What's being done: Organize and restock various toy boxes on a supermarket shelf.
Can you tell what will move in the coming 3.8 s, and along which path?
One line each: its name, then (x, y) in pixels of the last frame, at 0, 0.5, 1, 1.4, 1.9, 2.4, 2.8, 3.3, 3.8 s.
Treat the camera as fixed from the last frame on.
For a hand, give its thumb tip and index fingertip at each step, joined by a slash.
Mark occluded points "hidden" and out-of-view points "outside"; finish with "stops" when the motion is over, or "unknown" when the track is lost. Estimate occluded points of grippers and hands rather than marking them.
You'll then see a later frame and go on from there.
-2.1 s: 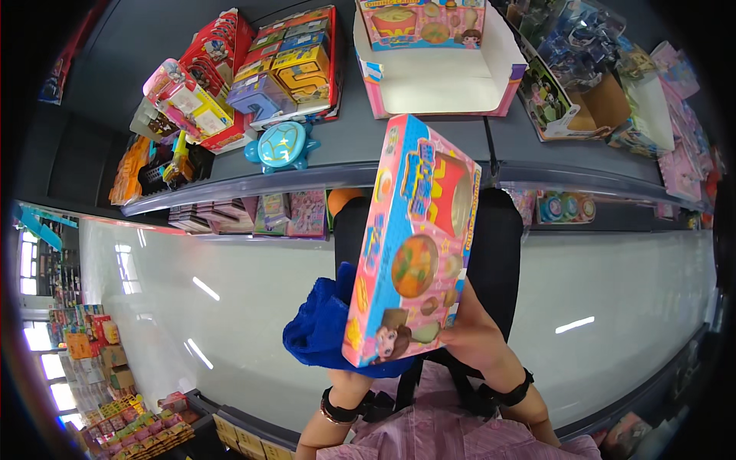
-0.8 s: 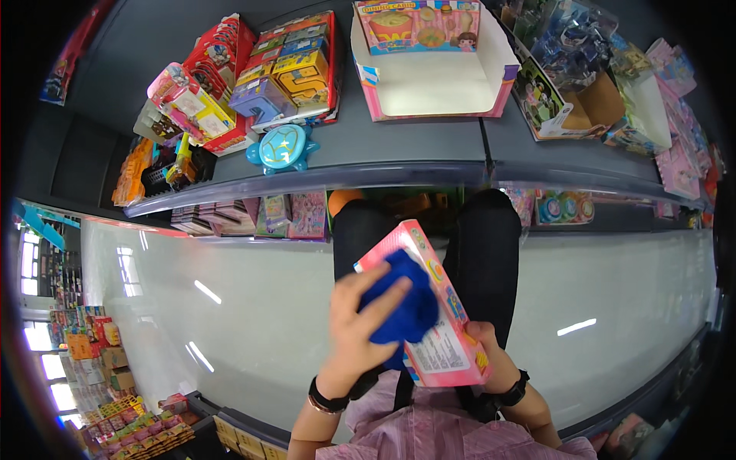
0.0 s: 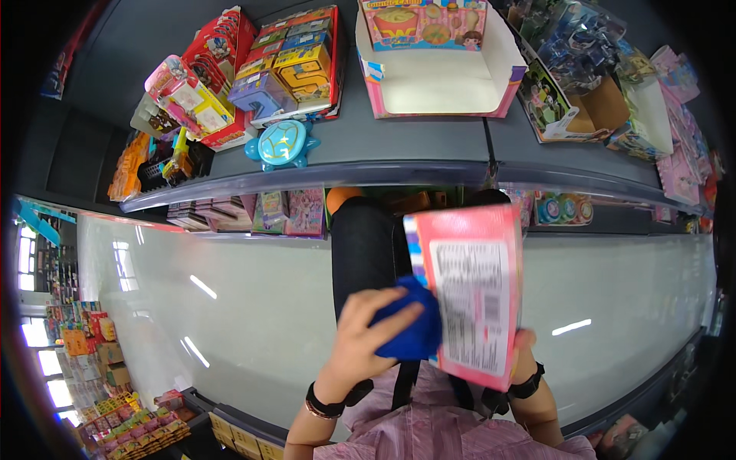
pink toy food box: (469, 294) (423, 306) (390, 374) (448, 302) (448, 287) (452, 235) outside outside (432, 22)
blue cleaning cloth: (408, 322) (346, 358) (313, 299) (371, 311) (379, 326) (369, 333) (352, 329) (345, 322) (345, 317)
left hand: (403, 335)/(415, 305) (349, 371)/(343, 337) (307, 324)/(309, 273) (364, 303)/(372, 270) (382, 321)/(389, 288) (373, 331)/(387, 296) (354, 329)/(360, 296) (345, 319)/(347, 290) (345, 315)/(350, 286)
right hand: (508, 338)/(460, 300) (432, 362)/(421, 312) (428, 412)/(398, 374) (469, 391)/(447, 293) (509, 322)/(443, 276) (529, 264)/(448, 224) (408, 15)/outside (453, 22)/outside (432, 26)/(377, 1)

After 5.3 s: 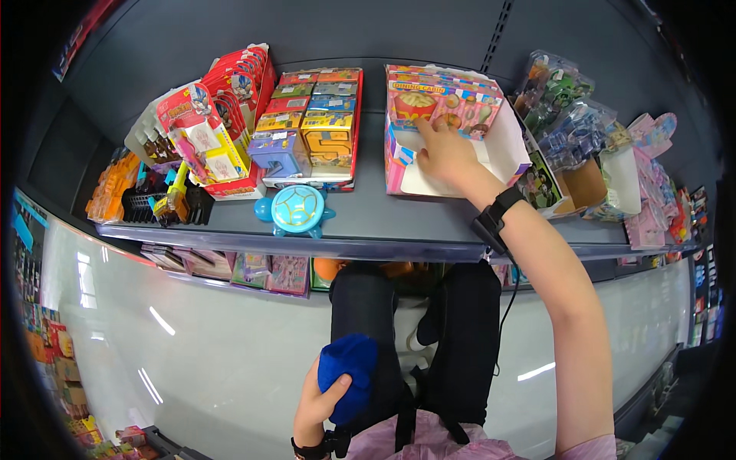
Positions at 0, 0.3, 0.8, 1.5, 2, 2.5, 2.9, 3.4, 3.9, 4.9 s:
pink toy food box: (444, 109) (447, 112) (441, 128) stops
blue cleaning cloth: (347, 375) (344, 375) (314, 372) (302, 371) (295, 373) (352, 372) (456, 391) (387, 380) (429, 409) (373, 384)
light blue toy turtle: (297, 208) (297, 208) (297, 208) (293, 210) (298, 222) (413, 363) (467, 332) (447, 376) (456, 367) (463, 388)
left hand: (348, 374)/(345, 346) (345, 374)/(341, 347) (306, 362)/(305, 338) (286, 363)/(285, 342) (276, 365)/(273, 342) (367, 386)/(331, 349) (449, 415)/(467, 382) (409, 384)/(369, 343) (423, 420)/(433, 396) (355, 377)/(367, 345)
right hand: (426, 150)/(422, 119) (430, 150)/(426, 120) (400, 183)/(390, 155) (292, 226)/(311, 184) (332, 208)/(317, 210) (445, 353)/(401, 325) (507, 330)/(461, 308) (442, 400)/(437, 346) (437, 397)/(465, 338) (451, 406)/(478, 344)

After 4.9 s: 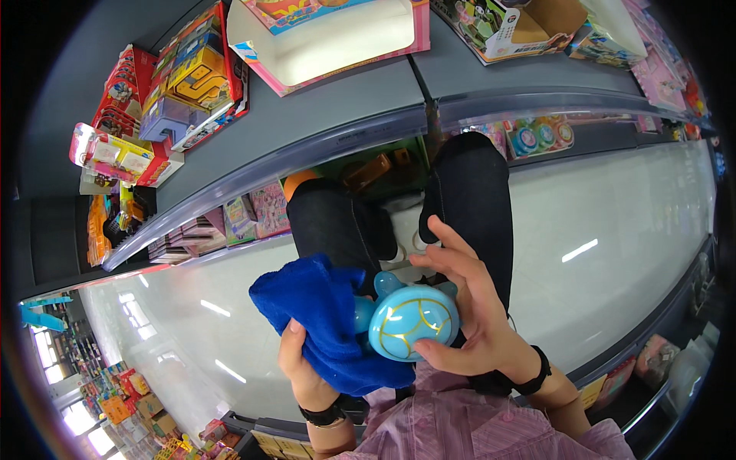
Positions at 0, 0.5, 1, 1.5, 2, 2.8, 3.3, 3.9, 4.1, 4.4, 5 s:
blue cleaning cloth: (322, 322) (371, 331) (402, 351) (357, 337) (344, 322) (393, 326) (379, 329) (344, 327) (341, 330) (374, 354) (376, 342)
light blue toy turtle: (413, 323) (444, 273) (389, 289) (407, 322) (419, 327) (432, 262) (411, 292) (441, 281) (436, 276) (439, 266) (433, 287)
left hand: (289, 320)/(312, 275) (368, 343)/(353, 295) (411, 359)/(410, 322) (371, 354)/(343, 306) (353, 333)/(338, 291) (404, 340)/(388, 301) (386, 329)/(356, 293) (356, 332)/(320, 302) (356, 334)/(318, 306) (374, 347)/(343, 324) (381, 360)/(373, 310)
right hand: (414, 344)/(428, 252) (491, 259)/(441, 211) (431, 283)/(386, 257) (401, 348)/(370, 293) (436, 321)/(395, 285) (466, 243)/(436, 219) (444, 273)/(403, 263) (474, 273)/(431, 240) (472, 270)/(424, 239) (480, 250)/(427, 235) (473, 263)/(423, 242)

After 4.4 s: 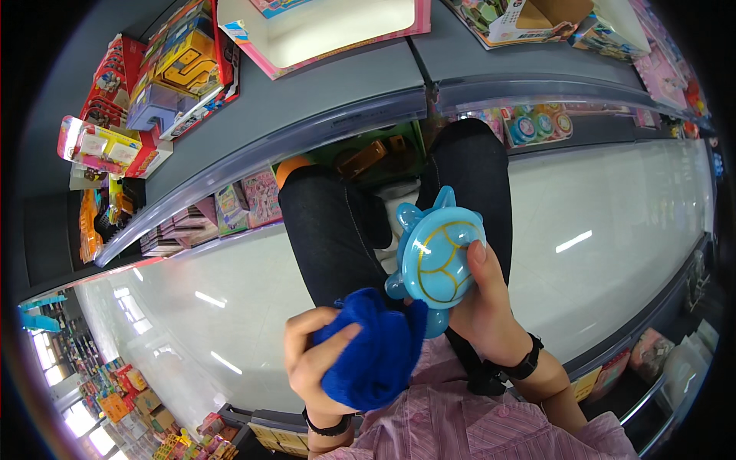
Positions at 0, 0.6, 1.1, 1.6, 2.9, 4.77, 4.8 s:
blue cleaning cloth: (374, 348) (375, 336) (354, 312) (356, 343) (366, 306) stops
light blue toy turtle: (440, 256) (435, 278) (416, 282) (428, 321) (397, 270) (414, 248) (417, 244)
left hand: (373, 341)/(341, 318) (380, 354)/(371, 302) (363, 327)/(344, 280) (367, 360)/(361, 306) (362, 326)/(356, 280) (368, 317)/(352, 274) (368, 315)/(351, 273)
right hand: (485, 239)/(428, 224) (478, 254)/(424, 231) (425, 272)/(408, 245) (422, 333)/(412, 300) (404, 290)/(392, 251) (410, 257)/(442, 206) (419, 251)/(444, 202)

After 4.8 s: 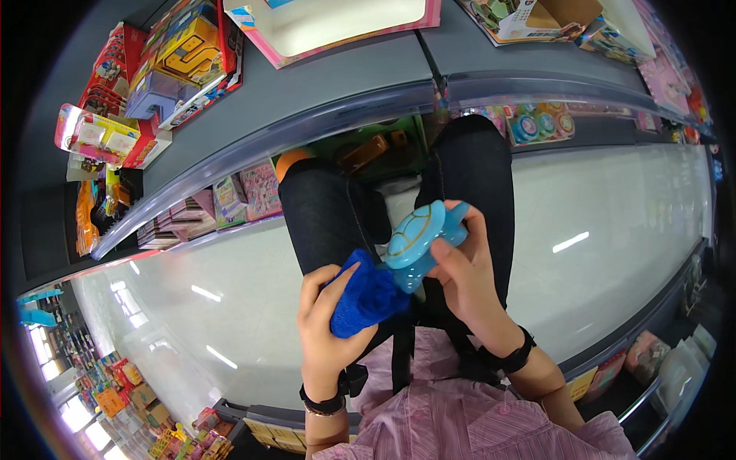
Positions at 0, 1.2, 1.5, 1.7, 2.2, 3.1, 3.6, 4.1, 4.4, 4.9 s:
blue cleaning cloth: (367, 297) (325, 292) (329, 290) (330, 286) (329, 287) (480, 232) (484, 230) (471, 228) (451, 238) (368, 256)
light blue toy turtle: (421, 239) (338, 1) (331, 5) (340, 6) outside stops
small gray-green stool: hidden hidden hidden hidden hidden (396, 227) (396, 227) (398, 273) (364, 238) (311, 235)
left hand: (369, 311)/(353, 268) (331, 300)/(307, 276) (335, 298)/(311, 271) (337, 294)/(312, 267) (333, 296)/(311, 269) (314, 301)/(308, 288) (360, 312)/(361, 301) (368, 317)/(368, 306) (361, 326)/(362, 321) (310, 328)/(313, 323)
right hand: (423, 246)/(449, 197) (344, 17)/outside (337, 11)/outside (352, 13)/outside (370, 23)/outside (508, 186)/(456, 192) (511, 192)/(467, 188) (493, 186)/(452, 193) (470, 192)/(431, 207) (387, 219)/(360, 235)

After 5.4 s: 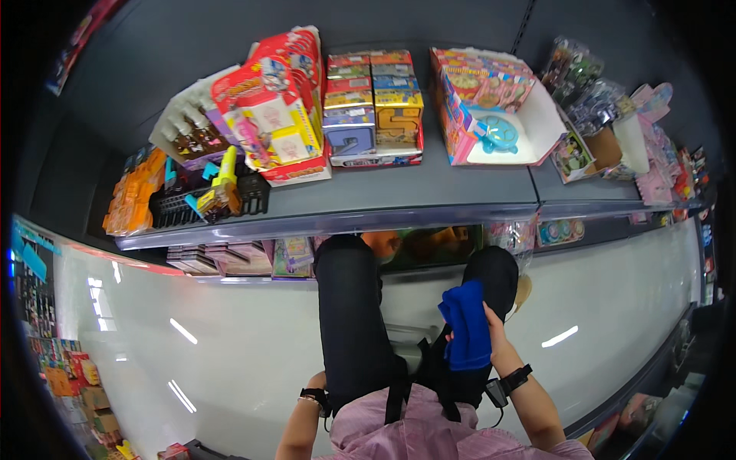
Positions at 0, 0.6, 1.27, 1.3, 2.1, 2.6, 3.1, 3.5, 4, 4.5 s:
blue cleaning cloth: (466, 325) (466, 332) (426, 315) (428, 315) (372, 317) (355, 341) (358, 324) (376, 323) (371, 327) (396, 325)
small gray-green stool: (408, 345) (408, 354) (384, 312) (384, 315) hidden hidden hidden hidden hidden hidden
left hand: (351, 383)/(349, 374) (350, 366)/(349, 357) (338, 380)/(336, 372) (337, 379)/(336, 371) (389, 361)/(359, 311) (331, 358)/(337, 326) (384, 349)/(368, 314) (383, 352)/(367, 321) (387, 351)/(376, 321) (355, 332)/(349, 312)
right hand: (484, 298)/(453, 301) (487, 308)/(458, 310) (444, 289)/(417, 296) (447, 288)/(418, 295) (396, 379)/(390, 315) (373, 378)/(363, 348) (375, 368)/(374, 331) (383, 348)/(392, 315) (402, 336)/(396, 318) (437, 316)/(426, 301)

